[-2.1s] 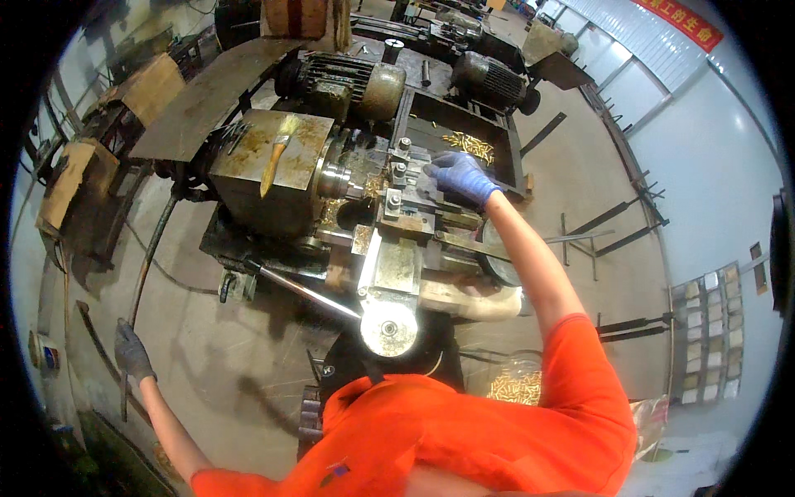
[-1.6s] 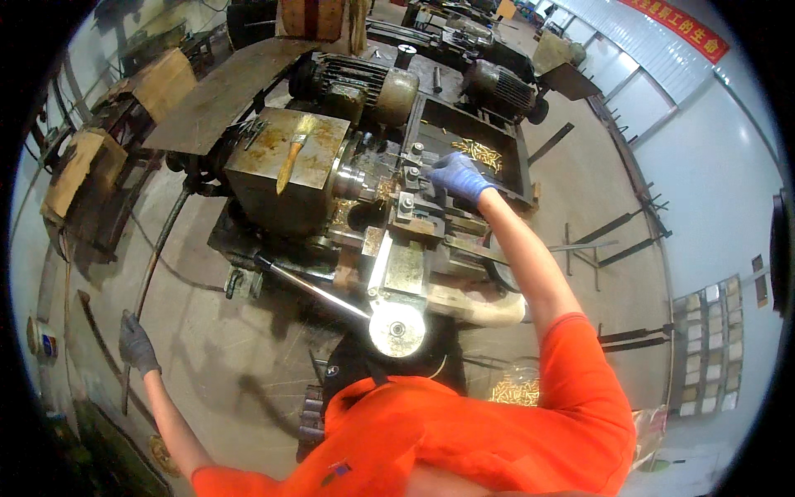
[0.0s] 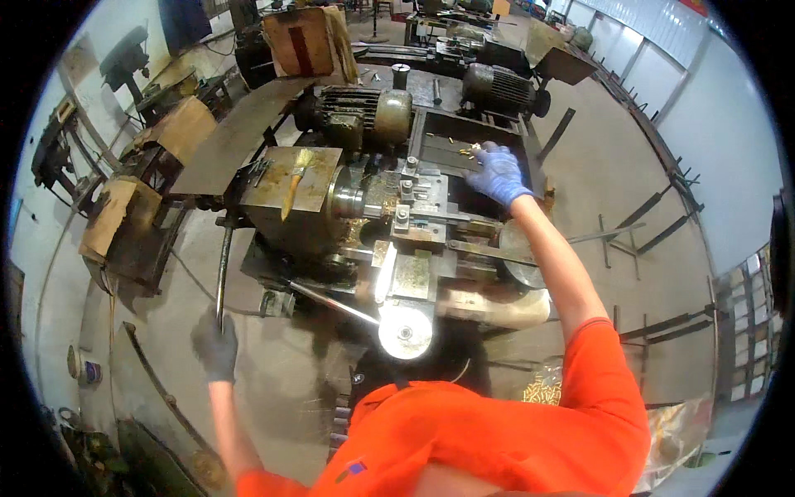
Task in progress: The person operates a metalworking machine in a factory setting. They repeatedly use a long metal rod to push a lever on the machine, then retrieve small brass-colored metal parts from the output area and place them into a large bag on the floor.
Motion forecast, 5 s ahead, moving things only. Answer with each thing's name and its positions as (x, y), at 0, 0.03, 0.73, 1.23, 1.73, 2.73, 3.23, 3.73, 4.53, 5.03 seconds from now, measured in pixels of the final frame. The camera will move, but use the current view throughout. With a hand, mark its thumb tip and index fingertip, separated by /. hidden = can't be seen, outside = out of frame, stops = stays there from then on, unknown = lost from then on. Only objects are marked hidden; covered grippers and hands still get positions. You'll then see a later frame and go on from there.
long curved steel lever: (221, 288) (222, 287) (219, 308) stops
wooden-handled paintbrush: (296, 181) (296, 181) (291, 188) (272, 204) (375, 199) (329, 178) (304, 166) hidden hidden hidden
left hand: (227, 313)/(220, 309) (231, 301)/(222, 293) (288, 204)/(282, 198) (275, 215)/(272, 209) (380, 192)/(374, 193) (376, 169)/(373, 169) (308, 169)/(302, 161) (253, 194)/(246, 179) (221, 215)/(216, 200) (227, 227)/(223, 215)
right hand: (463, 170)/(473, 153) (462, 172)/(471, 153) (480, 326)/(484, 318) (478, 333)/(483, 327) (483, 337)/(489, 331) (499, 346)/(505, 341) (514, 354)/(519, 350) (576, 385)/(578, 390) (545, 390)/(549, 387) (544, 393)/(549, 383)

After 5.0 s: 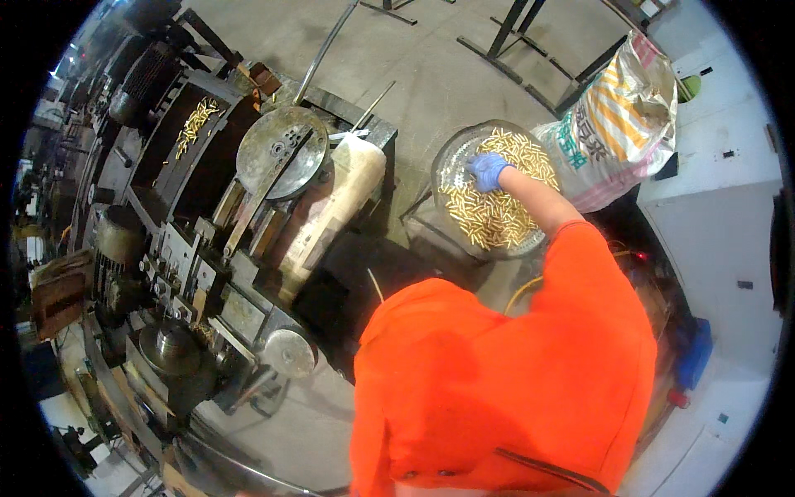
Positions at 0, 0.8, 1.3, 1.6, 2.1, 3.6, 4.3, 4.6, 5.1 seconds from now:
long curved steel lever: (248, 470) (248, 470) (248, 470) (248, 470) (248, 470) (242, 465) (245, 463) (246, 477) (241, 493)
long steel lever on large disc: (323, 48) (323, 48) (323, 48) (323, 48) (323, 48) (323, 48) (323, 48) (331, 63) (345, 89)
small brass pin: hidden hidden (296, 275) (268, 337) (268, 335) (177, 319) (175, 325) (175, 325) (171, 331)
left hand: (184, 444)/(177, 440) (194, 452)/(187, 445) (243, 333)/(252, 318) (257, 324)/(273, 317) (266, 324)/(281, 329) (290, 467)/(296, 471) (305, 476)/(307, 478) outside (258, 447)/(255, 449)
right hand: (477, 185)/(472, 171) (455, 170)/(466, 165) (327, 280)/(306, 265) (297, 343)/(276, 326) (288, 348)/(289, 334) (193, 325)/(187, 311) (193, 339)/(186, 310) (190, 342)/(184, 311) (198, 315)/(197, 295)

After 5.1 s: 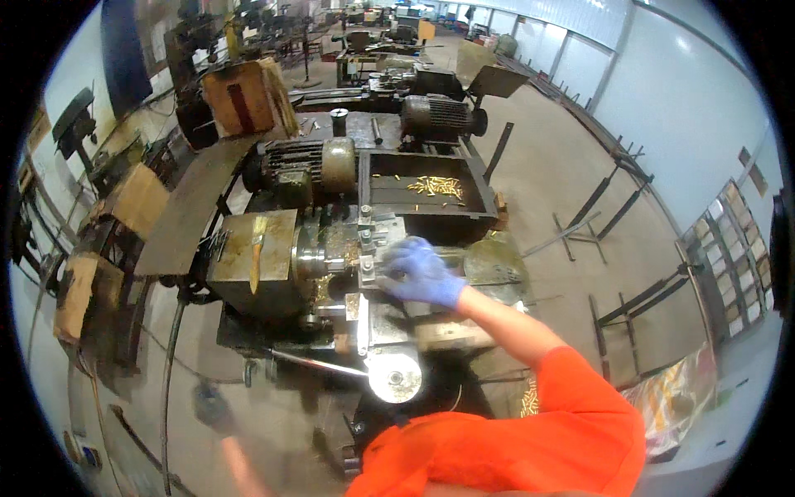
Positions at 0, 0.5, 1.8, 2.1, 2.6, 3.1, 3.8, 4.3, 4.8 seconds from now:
short steel lever with black knob and round hub: (316, 363) (316, 363) (302, 368) (301, 370) (301, 371) (299, 366) (310, 415) (309, 421) (309, 422)
long steel lever on large disc: (541, 271) (533, 293) (571, 326) (568, 326) (565, 330) (553, 317) (570, 300) (569, 312) (567, 314)
steel lathe tool slide: (383, 251) (383, 251) (365, 253) (363, 253) (364, 255) (366, 255) (375, 272) stops
left hand: (210, 389)/(202, 386) (238, 365)/(228, 363) (243, 328)/(241, 330) (242, 327)/(241, 329) (243, 326)/(242, 328) (247, 331)/(244, 331) (250, 416)/(253, 420) (251, 427)/(254, 432) (252, 425)/(255, 431)
right hand: (380, 287)/(390, 277) (520, 295)/(526, 294) (598, 352)/(606, 354) (600, 358)/(608, 360) (596, 367)/(604, 369) (562, 325)/(570, 318) (601, 304)/(607, 302) (604, 323)/(609, 322) (601, 331)/(608, 330)

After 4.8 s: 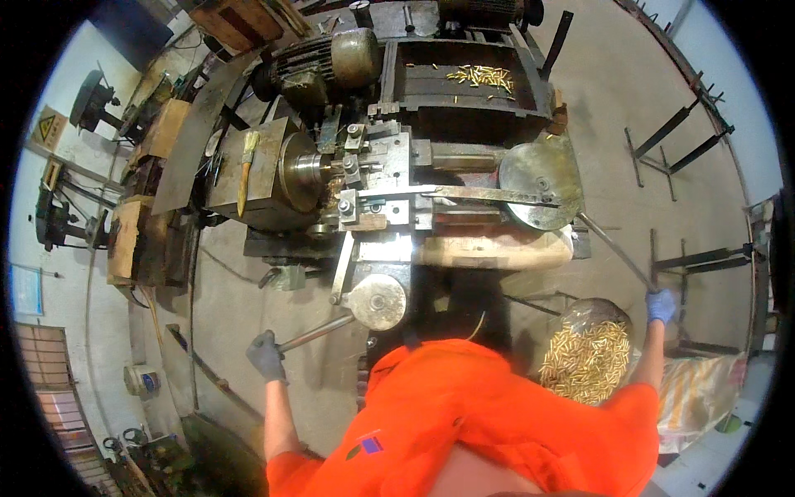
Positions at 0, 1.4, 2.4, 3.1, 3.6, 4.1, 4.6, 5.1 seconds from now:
short steel lever with black knob and round hub: (308, 335) (330, 323) stops
long steel lever on large disc: (622, 256) (627, 257) (626, 260) (623, 263) (622, 269) (621, 272) (619, 279) (616, 284)
steel lathe tool slide: (378, 180) (391, 170) stops
left hand: (269, 330)/(272, 335) (297, 307)/(296, 307) stops
right hand: (651, 293)/(658, 296) (648, 296)/(658, 302) (646, 304)/(655, 309) (643, 310)/(652, 316) (639, 315)/(649, 322) (637, 321)/(647, 327) (631, 326)/(642, 333) (629, 337)/(637, 340)

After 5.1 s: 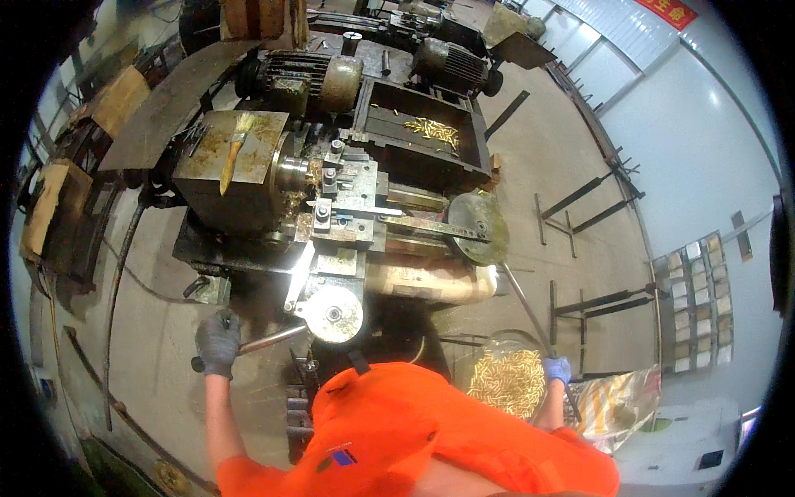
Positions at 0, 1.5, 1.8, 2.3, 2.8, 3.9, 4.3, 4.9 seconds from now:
short steel lever with black knob and round hub: (258, 344) (277, 393) (278, 393) (282, 389) (291, 383) (291, 383) (291, 383) (299, 366)
long steel lever on large disc: (530, 317) (545, 251) (545, 256) (543, 262) (538, 277) (535, 280) (538, 294) (537, 299)
steel lathe tool slide: (348, 196) (336, 223) (335, 223) (337, 218) (329, 218) (338, 205) (326, 214) (334, 214)
curly brass shaving: hidden hidden hidden hidden (333, 347) (274, 261) (267, 389) hidden
left hand: (236, 317)/(232, 318) (246, 409)/(259, 421) (247, 411)/(261, 423) (251, 412)/(265, 426) (300, 339)/(291, 344) (256, 305)/(252, 302) (262, 380)/(249, 376) (305, 376)/(293, 379)
right hand: (548, 359)/(555, 362) (535, 245)/(542, 249) (537, 250)/(545, 257) (536, 255)/(545, 264) (534, 276)/(543, 282) (534, 282)/(542, 288) (560, 319)/(566, 323) (560, 328)/(567, 331)

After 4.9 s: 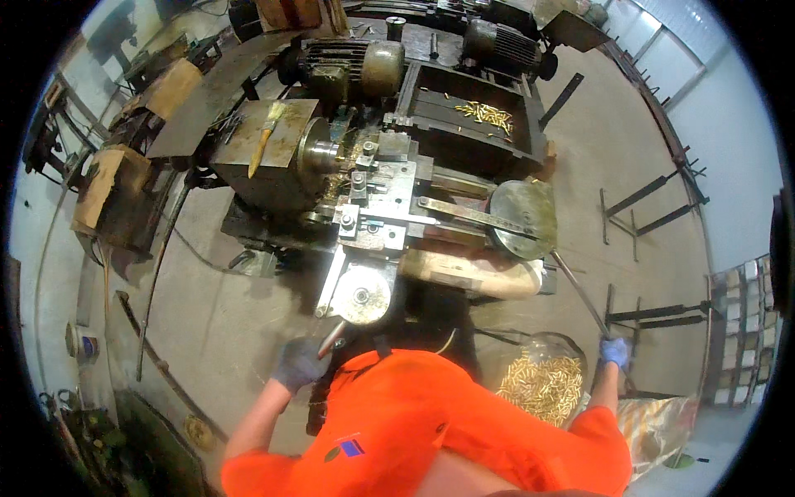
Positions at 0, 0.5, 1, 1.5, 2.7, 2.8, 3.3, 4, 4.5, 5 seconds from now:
short steel lever with black knob and round hub: (327, 344) (329, 343) (322, 349) (338, 367) (331, 350) (330, 348) (328, 347) (316, 365) (285, 308) (291, 267)
long steel lever on large disc: (588, 304) (587, 307) (588, 310) (600, 293) (586, 315) (585, 316) (575, 319) (591, 228) (590, 246) (566, 300)
steel lathe tool slide: (379, 199) (383, 199) (385, 199) (427, 170) (389, 200) (390, 198) (382, 202) (390, 210) (394, 184) (387, 162)
left hand: (329, 354)/(318, 356) (329, 354)/(324, 350) (325, 363)/(320, 359) (273, 405)/(272, 405) (336, 358)/(333, 347) (335, 361)/(330, 353) (332, 361)/(331, 351) (278, 378)/(286, 384) (230, 273)/(238, 282) (245, 209)/(245, 210)
right hand: (606, 341)/(613, 345) (603, 345)/(610, 350) (601, 345)/(609, 353) (606, 345)/(611, 356) (596, 358)/(603, 365) (596, 358)/(602, 367) (579, 358)/(591, 361) (585, 221)/(594, 220) (586, 246)/(593, 246) (559, 301)/(569, 312)

